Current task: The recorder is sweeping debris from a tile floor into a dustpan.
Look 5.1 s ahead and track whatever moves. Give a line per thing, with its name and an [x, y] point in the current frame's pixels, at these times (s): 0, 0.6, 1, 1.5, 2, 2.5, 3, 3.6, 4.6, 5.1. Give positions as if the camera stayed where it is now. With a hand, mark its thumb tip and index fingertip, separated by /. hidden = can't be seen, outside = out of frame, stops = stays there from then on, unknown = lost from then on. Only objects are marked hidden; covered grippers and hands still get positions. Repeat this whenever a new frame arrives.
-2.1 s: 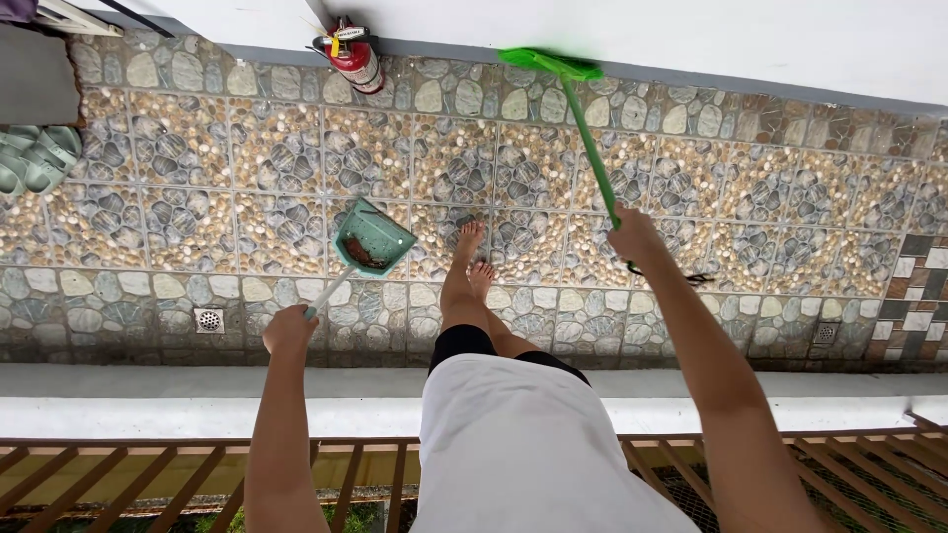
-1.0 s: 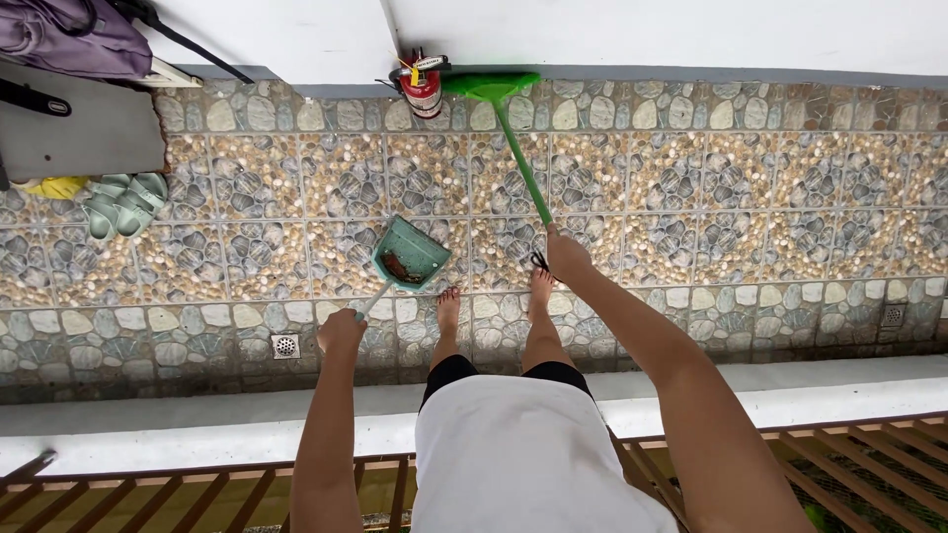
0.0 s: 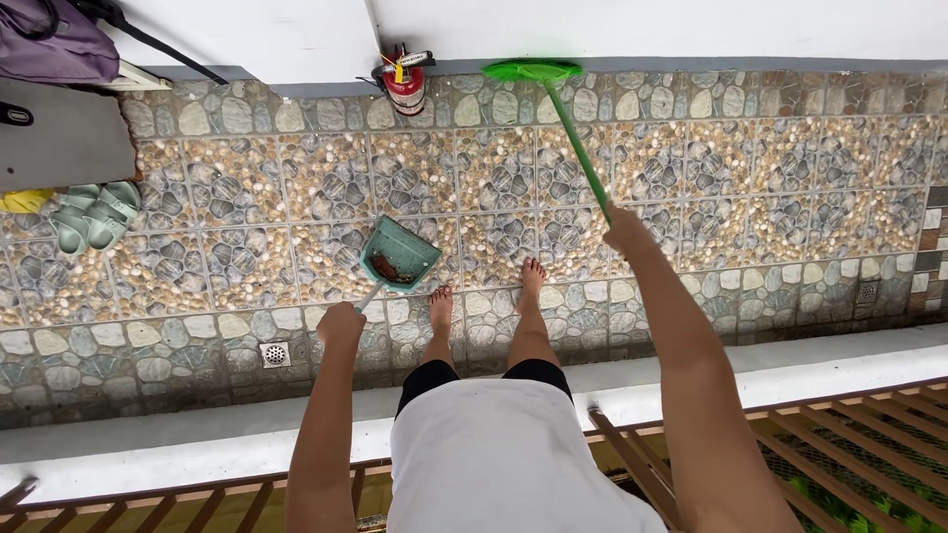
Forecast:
green broom: [570, 133] [592, 142] [562, 222] [596, 162] [450, 291] [639, 217] [427, 312] [587, 258] [448, 396] [204, 347]
teal long-handled dustpan: [396, 259] [402, 258] [404, 258] [353, 247] [347, 247] [328, 270] [324, 274] [203, 269] [141, 277] [140, 277]
left hand: [365, 318]/[355, 320] [367, 314]/[354, 317] [365, 314]/[353, 315] [301, 311]/[292, 308] [288, 304]/[278, 301] [256, 338]/[249, 333] [255, 334]/[246, 330] [94, 332]/[93, 320] [3, 345]/[11, 324] [6, 345]/[12, 325]
right hand: [613, 239]/[615, 202] [609, 256]/[621, 225] [656, 306]/[648, 272] [576, 247]/[591, 231] [575, 388]/[571, 346] [615, 308]/[623, 296] [543, 384]/[533, 354] [536, 318]/[545, 319] [410, 474]/[426, 460] [238, 467]/[263, 435]

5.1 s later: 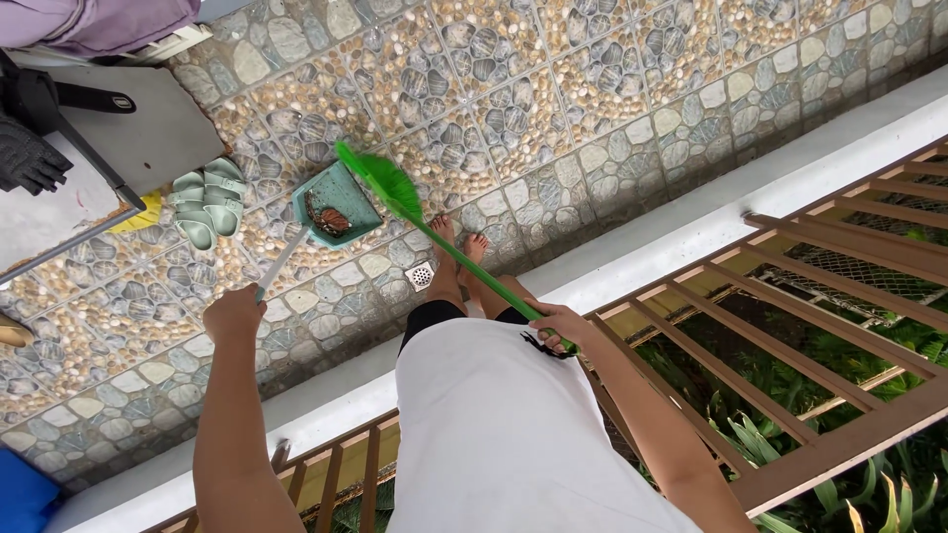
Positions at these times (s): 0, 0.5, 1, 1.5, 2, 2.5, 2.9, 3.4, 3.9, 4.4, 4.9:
green broom: [441, 243] [625, 145] [415, 239] [313, 98] [335, 100] [338, 129] [218, 114] [279, 144] [269, 132] [316, 87] [404, 226]
teal long-handled dustpan: [332, 210] [319, 233] [314, 241] [313, 243] [322, 238] [316, 238] [314, 245] [290, 254] [290, 262] [295, 261] [300, 255]
left hand: [265, 305]/[256, 289] [264, 339]/[252, 322] [263, 333]/[253, 320] [312, 359]/[296, 351] [336, 336]/[329, 338] [336, 318]/[331, 325] [334, 327]/[325, 329] [326, 326]/[323, 327] [321, 320]/[324, 325] [321, 329]/[318, 330] [314, 323]/[314, 326]
right hand: [535, 328]/[529, 302] [637, 261]/[647, 233] [522, 296]/[503, 263] [455, 171]/[432, 136] [473, 133]/[450, 98] [443, 142]/[420, 115] [288, 170]/[276, 131] [354, 188]/[349, 170] [348, 180]/[339, 158] [383, 126]/[376, 110] [490, 232]/[477, 222]

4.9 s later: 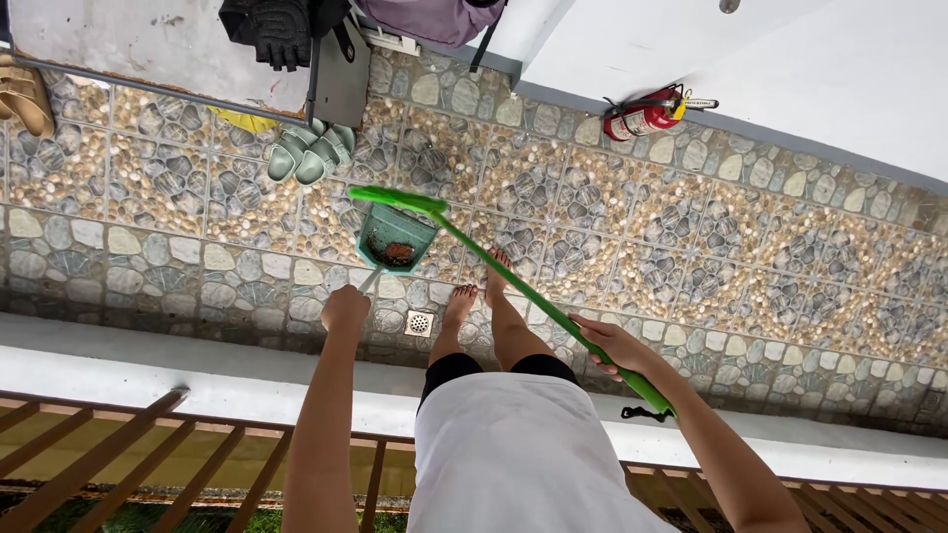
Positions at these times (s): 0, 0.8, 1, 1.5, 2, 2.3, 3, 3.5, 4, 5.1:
green broom: [511, 278] [489, 305] [549, 254] [436, 322] [576, 255] [480, 328] [503, 147] [451, 306] [175, 282] outside
teal long-handled dustpan: [394, 241] [399, 245] [393, 252] [341, 320] [341, 337] [344, 350] [382, 331] [391, 337] [381, 376] [149, 352]
left hand: [362, 301]/[356, 303] [356, 309]/[348, 307] [331, 345]/[321, 332] [295, 411]/[293, 413] [279, 436]/[275, 418] [293, 432]/[287, 416] [382, 445]/[368, 436] [404, 439]/[390, 433] [469, 442]/[463, 446] [231, 428]/[234, 433]
right hand: [581, 328]/[568, 313] [554, 357]/[540, 342] [598, 330]/[591, 312] [482, 355]/[472, 343] [599, 326]/[595, 309] [516, 360]/[508, 348] [538, 201]/[534, 187] [514, 292]/[499, 287] [242, 288]/[229, 276] [30, 179]/[24, 157]

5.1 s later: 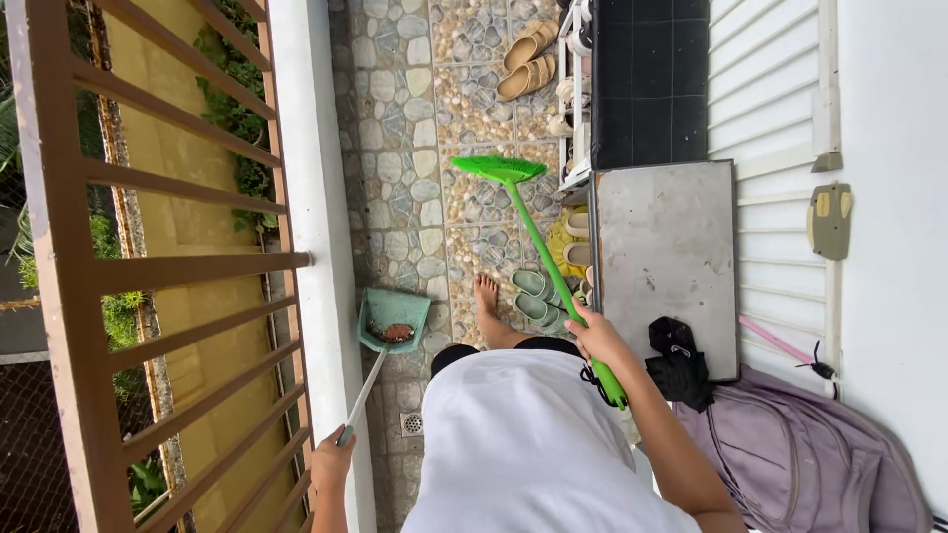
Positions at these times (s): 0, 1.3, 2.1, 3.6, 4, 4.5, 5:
green broom: [536, 241] outside outside [559, 34] [546, 145] [548, 168] [555, 149]
teal long-handled dustpan: [391, 324] outside outside outside outside stops
pair of tan sandals: [527, 61] [527, 61] [527, 61] [527, 61] [526, 66] [515, 65] [546, 126]
left hand: [354, 441]/[342, 433] outside outside outside [523, 78]/[526, 59] [507, 59]/[509, 57] [568, 117]/[569, 115]
right hand: [564, 331]/[569, 304] outside outside [562, 34]/[567, 45] [597, 143]/[598, 149] [587, 166]/[583, 170] [591, 145]/[595, 151]

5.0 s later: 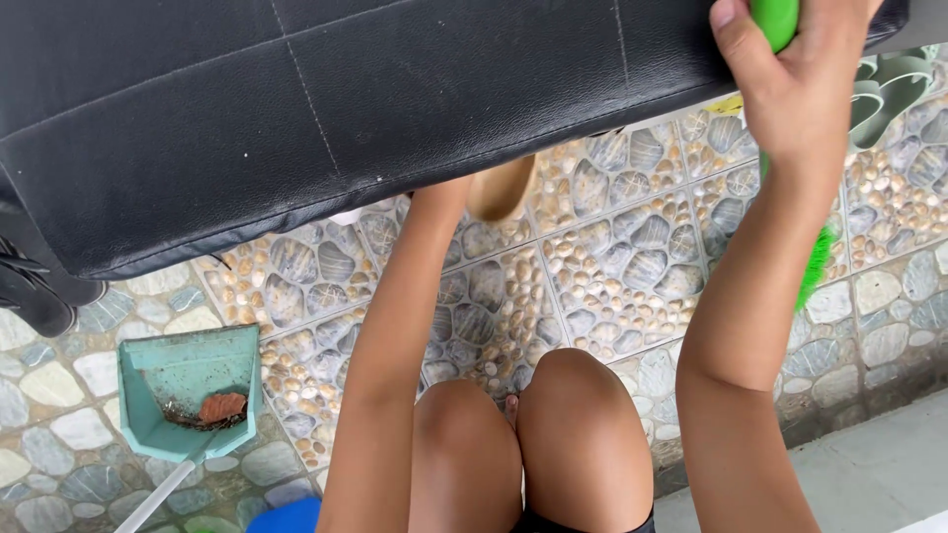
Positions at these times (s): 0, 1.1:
green broom: [785, 185] [826, 198]
pair of tan sandals: [498, 187] [502, 168]
left hand: [469, 139]/[459, 137] [459, 183]/[435, 166]
right hand: [733, 37]/[764, 7] [725, 25]/outside

